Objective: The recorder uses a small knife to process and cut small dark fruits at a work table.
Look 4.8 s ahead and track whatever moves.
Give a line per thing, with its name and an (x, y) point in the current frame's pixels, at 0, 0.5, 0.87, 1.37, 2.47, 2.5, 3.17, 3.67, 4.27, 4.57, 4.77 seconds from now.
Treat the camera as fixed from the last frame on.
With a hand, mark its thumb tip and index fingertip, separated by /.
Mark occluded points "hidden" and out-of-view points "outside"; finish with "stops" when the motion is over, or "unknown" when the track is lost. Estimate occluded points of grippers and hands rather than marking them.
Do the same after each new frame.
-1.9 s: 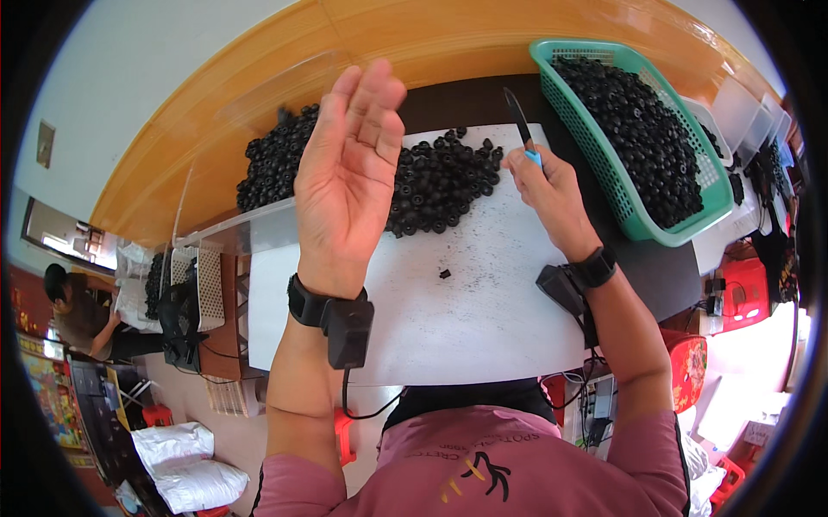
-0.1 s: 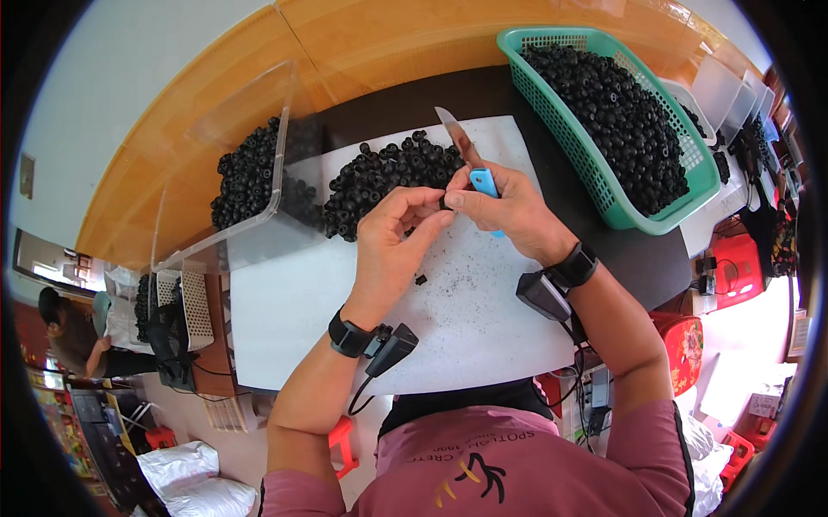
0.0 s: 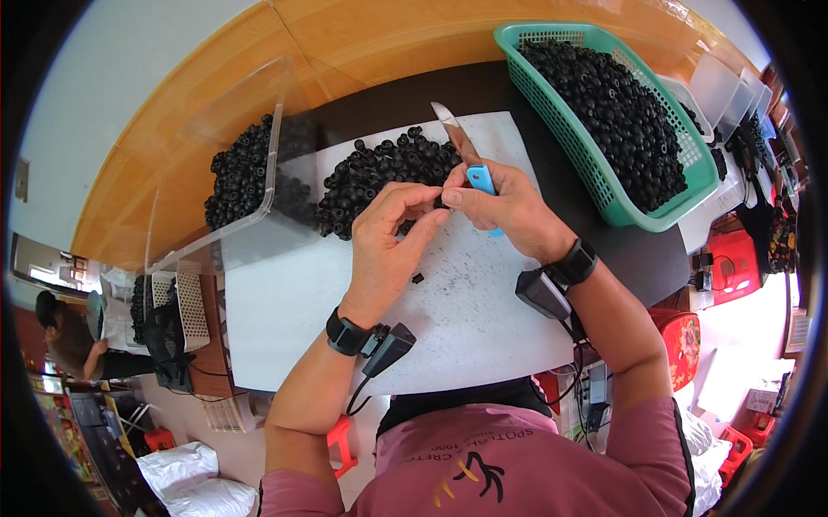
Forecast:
small knife with blue handle: (472, 162) (464, 169) (468, 168) (470, 169) (465, 174) (466, 174) (439, 205) (440, 205) (458, 165) (459, 182) (466, 162)
small dark fruit: (440, 203) (433, 202) (435, 200) (436, 209) (437, 211) (438, 211) (422, 196) (420, 197) (428, 202) (438, 209) (408, 180)
left hand: (440, 215)/(438, 195) (434, 213)/(429, 193) (436, 217)/(431, 198) (440, 223)/(436, 201) (440, 226)/(440, 209) (440, 226)/(440, 209) (415, 208)/(422, 194) (415, 208)/(421, 193) (425, 213)/(429, 196) (437, 220)/(441, 204) (388, 185)/(397, 163)
right hand: (454, 197)/(453, 196) (443, 199)/(442, 198) (446, 200)/(442, 198) (447, 199)/(449, 204) (447, 209)/(447, 202) (447, 209)/(446, 202) (444, 219)/(450, 208) (442, 217)/(449, 207) (453, 184)/(465, 188) (447, 207)/(452, 213) (458, 186)/(454, 195)

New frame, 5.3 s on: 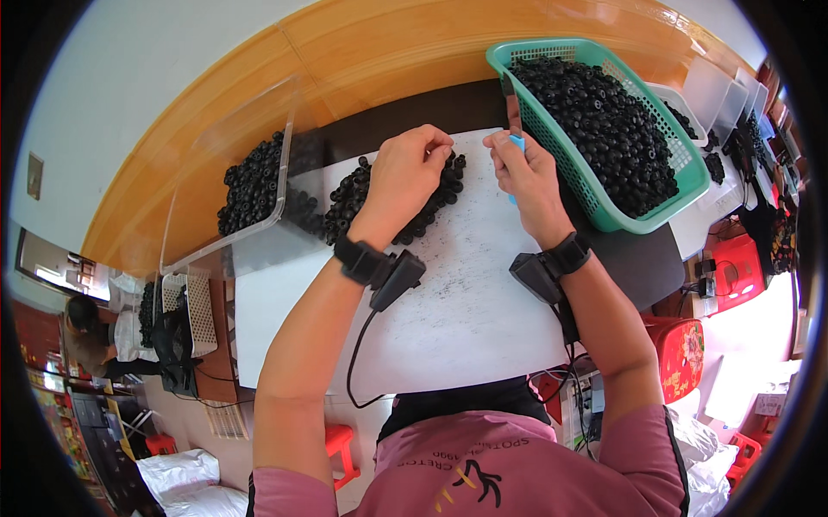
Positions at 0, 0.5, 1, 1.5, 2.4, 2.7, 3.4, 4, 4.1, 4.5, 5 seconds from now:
small knife with blue handle: (516, 131) (504, 136) (491, 145) (456, 181) (458, 184) (458, 188) (463, 182) (436, 218) (436, 220) (455, 179) (449, 200)
small dark fruit: hidden hidden (408, 235) (429, 215) (433, 219) (436, 221) (431, 219) (421, 211) (419, 211) (416, 216) (431, 222)
left hand: (447, 147)/(451, 143) (395, 216)/(390, 213) (407, 246)/(403, 235) (427, 227)/(425, 210) (430, 229)/(429, 215) (434, 233)/(433, 213) (432, 231)/(430, 212) (417, 223)/(419, 206) (417, 222)/(418, 206) (413, 224)/(418, 209) (431, 235)/(429, 212)
right hand: (500, 137)/(487, 148) (489, 141)/(476, 152) (474, 155)/(466, 167) (441, 204)/(441, 208) (443, 215)/(440, 213) (445, 221)/(441, 214) (443, 217)/(444, 214) (438, 231)/(443, 217) (437, 232)/(442, 218) (456, 193)/(462, 194) (439, 222)/(445, 226)

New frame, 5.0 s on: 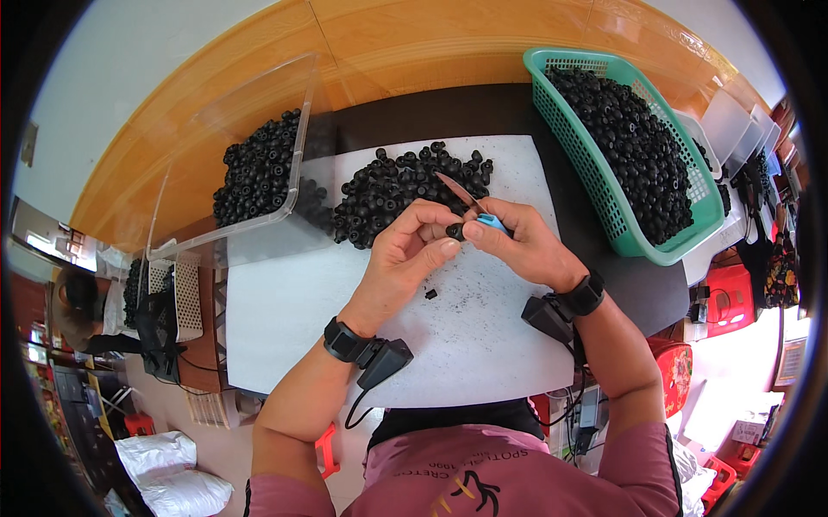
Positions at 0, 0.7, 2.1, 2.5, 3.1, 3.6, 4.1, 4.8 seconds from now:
small knife with blue handle: (476, 208) (458, 227) (491, 181) (491, 184) (480, 198) (476, 201) (477, 205) (464, 218)
small dark fruit: (455, 231) (445, 218) hidden hidden hidden hidden hidden hidden
left hand: (455, 246)/(454, 220) (439, 231)/(440, 210) (353, 182)/(370, 151) (435, 247)/(441, 232) (447, 237)/(444, 214) (451, 242)/(449, 221) (455, 251)/(452, 225) (444, 242)/(443, 219)
right hand: (465, 233)/(468, 235) (462, 241)/(468, 227) (484, 202)/(479, 209) (481, 205)/(478, 210) (466, 217)/(468, 226) (462, 230)/(462, 230) (463, 236)/(465, 239) (458, 238)/(466, 235)

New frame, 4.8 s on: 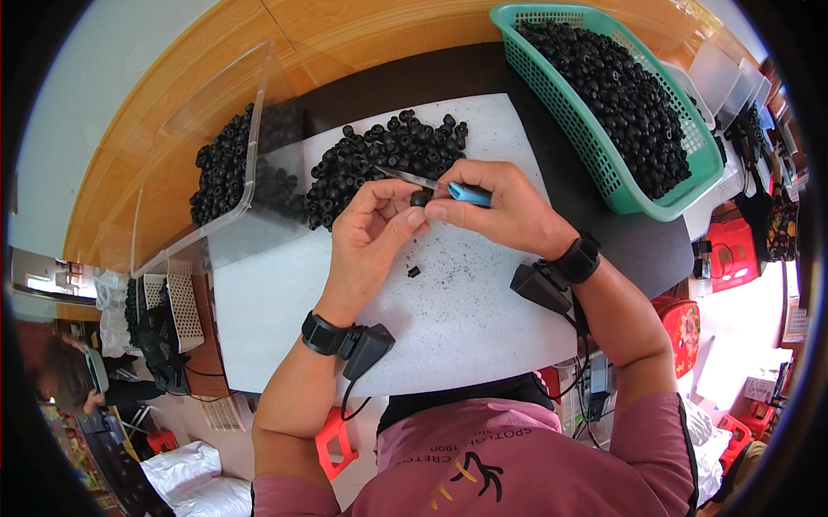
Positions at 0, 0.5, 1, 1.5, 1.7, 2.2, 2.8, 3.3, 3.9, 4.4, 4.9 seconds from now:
small knife with blue handle: (440, 187) (447, 186) (432, 208) (431, 205) (442, 174) (441, 178) (473, 139) (472, 142) (457, 158) (452, 166) (441, 177)
small dark fruit: hidden hidden hidden hidden hidden hidden (421, 209) (424, 201) (423, 187) (425, 194) (413, 189)
left hand: (420, 216)/(417, 191) (428, 226)/(429, 201) (409, 213)/(409, 189) (404, 213)/(404, 188) (406, 217)/(405, 195) (424, 220)/(423, 194) (342, 160)/(360, 134) (419, 212)/(417, 195) (423, 205)/(417, 182) (425, 210)/(425, 188) (411, 202)/(413, 184)
right hand: (435, 210)/(445, 205) (436, 209)/(444, 217) (437, 223)/(445, 208) (434, 221)/(446, 207) (446, 187)/(459, 183) (431, 204)/(438, 211) (461, 154)/(460, 176) (459, 159)/(459, 177) (437, 192)/(440, 194) (435, 197)/(443, 201) (446, 195)/(447, 198)

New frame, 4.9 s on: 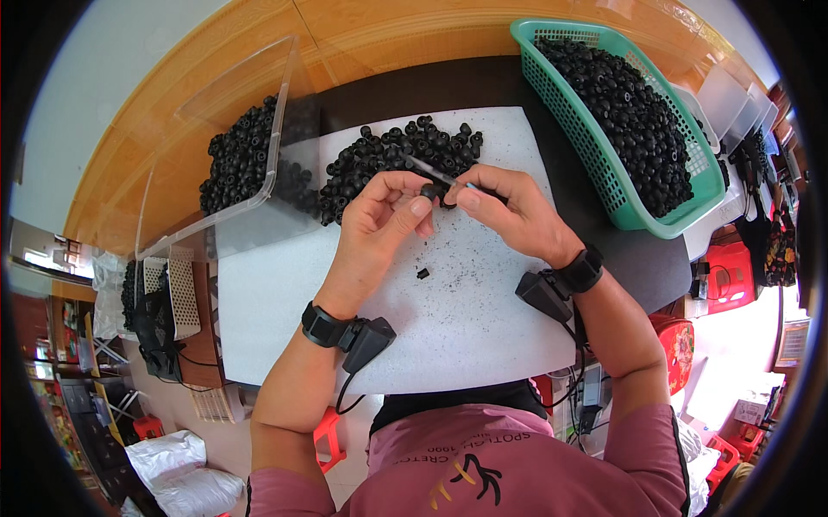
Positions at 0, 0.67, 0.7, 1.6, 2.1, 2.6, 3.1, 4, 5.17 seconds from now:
small knife with blue handle: (455, 182) (446, 197) (455, 179) (488, 151) (496, 143) (469, 173) (467, 175) (462, 184) hidden
small dark fruit: (428, 193) (426, 203) (428, 204) (231, 83) hidden hidden hidden hidden hidden
small dark fruit: hidden hidden hidden (447, 201) (455, 203) (445, 196) (447, 205) (443, 210) (430, 197)
left hand: (426, 204)/(428, 187) (423, 210)/(425, 192) (424, 212)/(426, 193) (293, 124)/(320, 85) (448, 209)/(447, 200) (443, 211)/(440, 191) (440, 221)/(440, 199) (441, 221)/(440, 199) (422, 210)/(424, 188)
right hand: (460, 200)/(459, 204) (455, 202)/(463, 193) (458, 194)/(466, 188) (476, 167)/(471, 188) (484, 155)/(477, 178) (455, 198)/(461, 207) (459, 199)/(457, 212) (458, 202)/(460, 220) unknown

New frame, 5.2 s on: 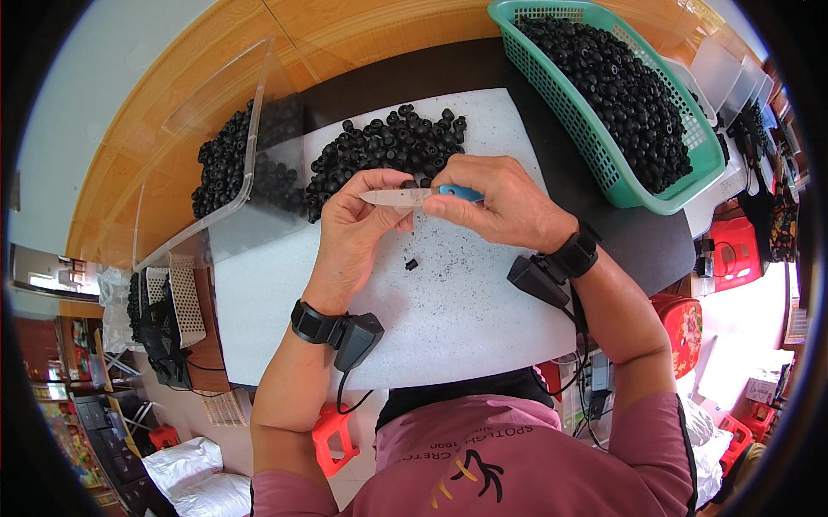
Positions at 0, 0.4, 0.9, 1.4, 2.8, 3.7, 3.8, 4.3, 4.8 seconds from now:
small knife with blue handle: hidden (430, 182) (447, 167) (464, 138) (458, 150) (459, 150) (459, 154) (453, 156) (430, 190)
small dark fruit: (410, 186) (407, 194) (427, 197) (233, 73) hidden hidden hidden hidden hidden
small dark fruit: hidden hidden hidden hidden (423, 186) (426, 190) (423, 193) (424, 197) (408, 180)
left hand: (404, 200)/(405, 178) (404, 205)/(407, 184) (429, 213)/(426, 187) (349, 162)/(366, 126) (426, 201)/(425, 175) (425, 205)/(421, 185) (425, 207)/(420, 187) (419, 205)/(422, 189) (398, 194)/(406, 175)

